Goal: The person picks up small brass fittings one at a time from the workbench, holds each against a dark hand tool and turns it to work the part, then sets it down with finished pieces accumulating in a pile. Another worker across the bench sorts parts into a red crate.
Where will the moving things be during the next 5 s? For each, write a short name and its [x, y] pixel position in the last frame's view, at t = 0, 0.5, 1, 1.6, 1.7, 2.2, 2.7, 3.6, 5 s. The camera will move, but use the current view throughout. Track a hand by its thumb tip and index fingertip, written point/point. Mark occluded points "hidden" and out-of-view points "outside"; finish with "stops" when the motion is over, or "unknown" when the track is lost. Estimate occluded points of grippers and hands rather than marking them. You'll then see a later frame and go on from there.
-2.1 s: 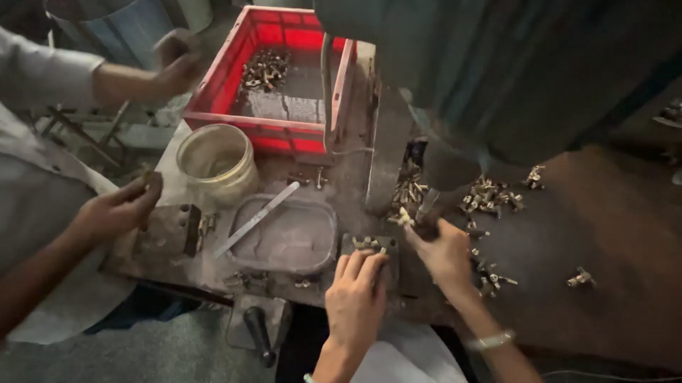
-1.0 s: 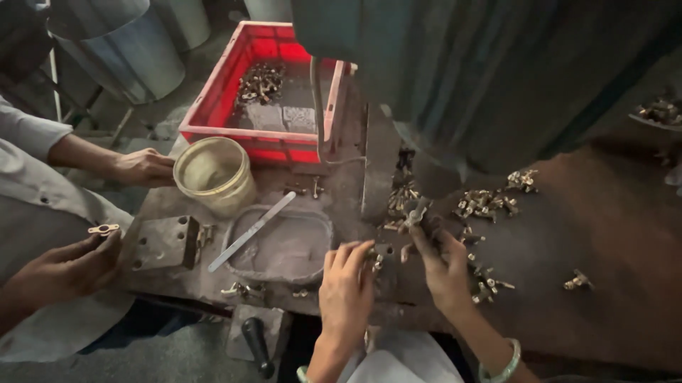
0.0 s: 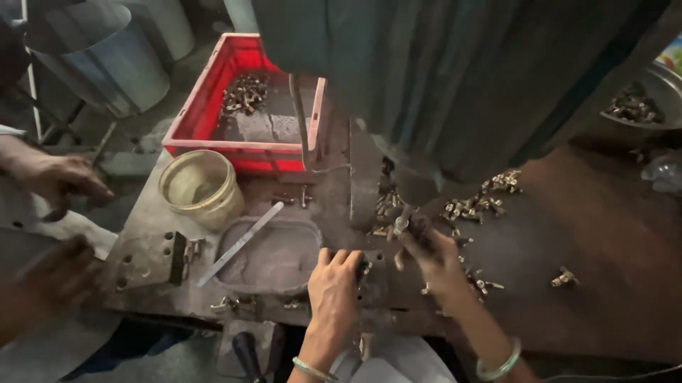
dark hand tool: [420, 229] [420, 229] [420, 229] [412, 246] [413, 258] [374, 266] [411, 250] [415, 224] [420, 216]
brass valve fitting: [402, 222] [403, 221] [403, 222] [394, 236] [393, 255] [351, 254] stops
brass valve fitting: hidden [349, 255] [361, 278] [365, 243] [366, 235] [308, 208] [285, 179] hidden hidden
brass valve fitting: [364, 269] [364, 269] [364, 269] [364, 269] [364, 269] [364, 269] [387, 243] [385, 219] [400, 217]
left hand: [350, 276]/[358, 257] [356, 265]/[348, 241] [359, 285]/[349, 263] [388, 264]/[396, 242] [354, 245]/[366, 224] [306, 215]/[306, 197] [395, 252]/[387, 235] [282, 303]/[282, 282] [386, 305]/[396, 273]
right hand: [404, 236]/[397, 230] [405, 235]/[398, 230] [407, 236]/[399, 232] [400, 259]/[394, 249] [399, 267]/[396, 248] [391, 294]/[378, 273] [397, 260]/[391, 238] [400, 227]/[393, 222] [405, 229]/[395, 226]

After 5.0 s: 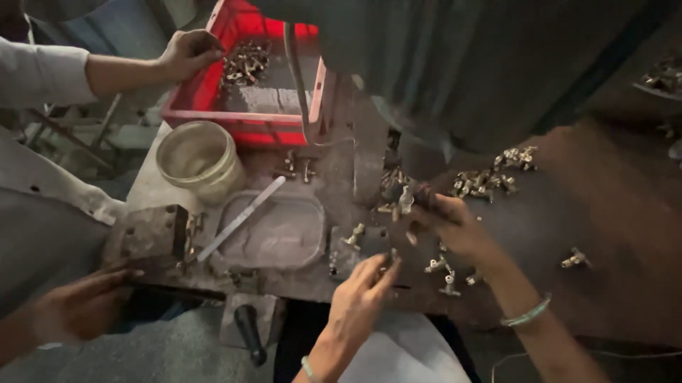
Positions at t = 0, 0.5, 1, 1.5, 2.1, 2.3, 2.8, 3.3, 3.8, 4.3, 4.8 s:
dark hand tool: [427, 199] [428, 197] [427, 192] [427, 200] [427, 210] [425, 213] [421, 210] [426, 210] [425, 217] [429, 219] [422, 240]
brass valve fitting: [355, 235] [355, 235] [355, 235] [355, 235] [355, 235] [355, 235] [355, 235] [355, 235] [359, 236] [353, 257] [326, 223]
brass valve fitting: [406, 199] [406, 196] [406, 192] [406, 194] [408, 200] [407, 201] [402, 202] [408, 201] [406, 208] [412, 208] [401, 231]
brass valve fitting: [391, 259] [381, 253] [381, 244] [365, 257] [365, 257] [365, 257] [365, 257] [365, 257] [365, 257] [365, 257] hidden
small brass pin: hidden hidden hidden hidden hidden hidden [348, 277] [361, 268] hidden hidden hidden
left hand: [390, 290]/[401, 258] [381, 289]/[393, 260] [376, 284]/[390, 256] [421, 257]/[425, 255] [308, 254]/[303, 246] [312, 243]/[310, 234] [343, 291]/[340, 283] [364, 285]/[358, 272] [357, 249]/[355, 225] [355, 267]/[348, 247] [375, 249]/[388, 224]
right hand: [411, 212]/[401, 209] [415, 211]/[407, 205] [416, 205]/[408, 207] [412, 210]/[406, 206] [412, 214]/[405, 214] [410, 215]/[404, 217] [405, 216]/[399, 212] [409, 214]/[405, 216] [409, 220]/[402, 218] [411, 222]/[403, 219] [411, 250]/[404, 228]

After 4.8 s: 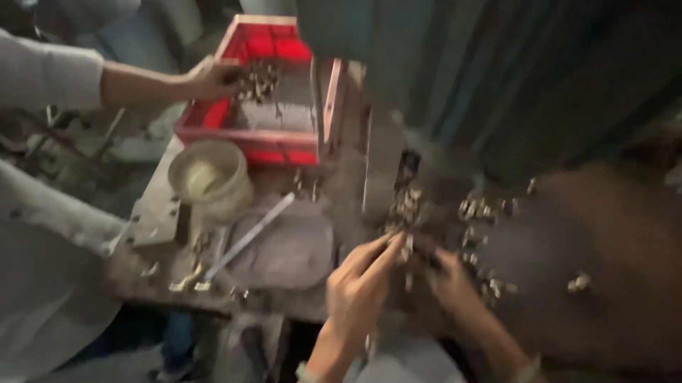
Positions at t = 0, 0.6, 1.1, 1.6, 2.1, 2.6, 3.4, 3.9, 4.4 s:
dark hand tool: [426, 253] [383, 269] [435, 235] [436, 233] [431, 225] [430, 216] [429, 222] [430, 228] [424, 227]
brass valve fitting: [335, 234] [298, 180] [305, 180] hidden hidden hidden hidden hidden hidden
brass valve fitting: [406, 245] [359, 254] stops
brass valve fitting: hidden hidden hidden hidden hidden [365, 296] [367, 268] stops
left hand: [385, 259]/[399, 235] [303, 210]/[295, 188] [414, 233]/[407, 211] [228, 266]/[222, 253] [223, 300]/[224, 283] [362, 302]/[370, 291] [440, 281]/[440, 270] [393, 313]/[394, 298] [308, 258]/[308, 252]
right hand: [416, 264]/[409, 241] [400, 288]/[381, 276] [420, 239]/[416, 231] [416, 232]/[415, 229] [413, 226]/[410, 222] [415, 225]/[407, 224] [409, 225]/[403, 222] [410, 235]/[410, 234] [408, 230]/[402, 227]

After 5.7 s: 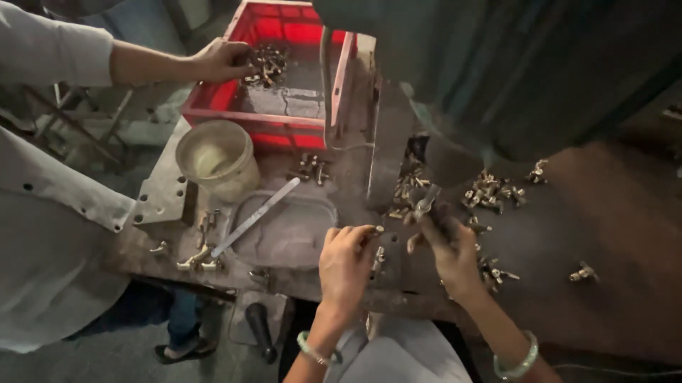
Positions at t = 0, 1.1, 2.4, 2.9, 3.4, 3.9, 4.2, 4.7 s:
dark hand tool: [441, 219] [431, 248] [438, 216] [438, 216] [437, 220] [440, 210] [438, 208] [437, 220]
brass valve fitting: [424, 206] [411, 244] [421, 207] stops
brass valve fitting: hidden hidden [203, 272] [197, 261] [327, 279] [412, 264] [381, 240] [382, 260]
left hand: [371, 254]/[371, 234] [371, 255]/[386, 226] [334, 254]/[326, 236] [209, 283]/[204, 263] [328, 295]/[339, 278] [395, 299]/[409, 269] [388, 276]/[393, 249] [404, 288]/[412, 275]
right hand: [424, 219]/[415, 215] [417, 257]/[413, 239] [422, 221]/[415, 218] stops

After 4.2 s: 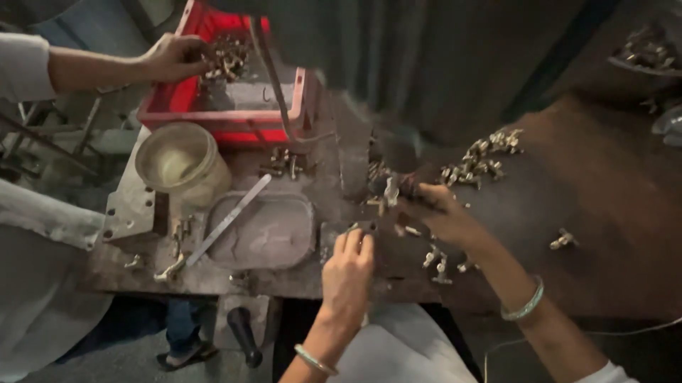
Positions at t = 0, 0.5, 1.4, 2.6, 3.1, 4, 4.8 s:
dark hand tool: [412, 190] [411, 202] [409, 207] [414, 206] [404, 230] [390, 233] [416, 215]
brass valve fitting: [391, 190] [393, 194] [393, 197] [396, 197] [385, 227] hidden hidden
brass valve fitting: [356, 228] [357, 248] [357, 248] [357, 248] [357, 248] [361, 238] [392, 204]
left hand: [367, 263]/[370, 236] [383, 273]/[390, 260] [334, 278]/[330, 269] [346, 252]/[336, 233] [337, 265]/[350, 231] [372, 252]/[357, 233] [391, 217]/[371, 196]
right hand: [399, 206]/[392, 204] [395, 207]/[389, 204] [395, 212]/[390, 214] [397, 213]/[389, 206] [390, 244]/[386, 240] [387, 248]/[385, 228] [403, 223]/[401, 204]

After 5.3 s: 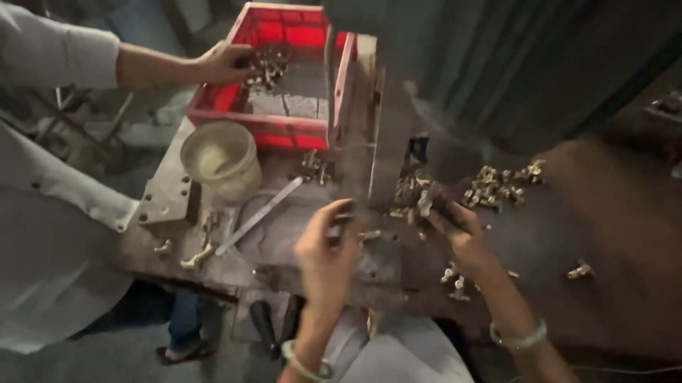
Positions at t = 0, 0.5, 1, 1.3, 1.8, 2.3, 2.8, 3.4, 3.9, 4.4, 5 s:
dark hand tool: [443, 206] [448, 219] [442, 211] [448, 215] [448, 209] [444, 210] [444, 223] [444, 221] [447, 221] stops
brass valve fitting: [264, 276] [262, 277] [261, 278] [302, 268] [421, 257] [391, 254] stops
small brass pin: hidden hidden hidden hidden [428, 243] [428, 243] hidden hidden [380, 274] [386, 263] hidden
left hand: [356, 223]/[347, 202] [255, 288]/[263, 273] [254, 291]/[256, 274] [292, 275]/[301, 269] [408, 275]/[412, 253] [422, 271]/[427, 261] [444, 279]/[448, 273] [335, 248]/[337, 240] [372, 289]/[368, 279] [383, 280]/[379, 269] [400, 271]/[395, 239]

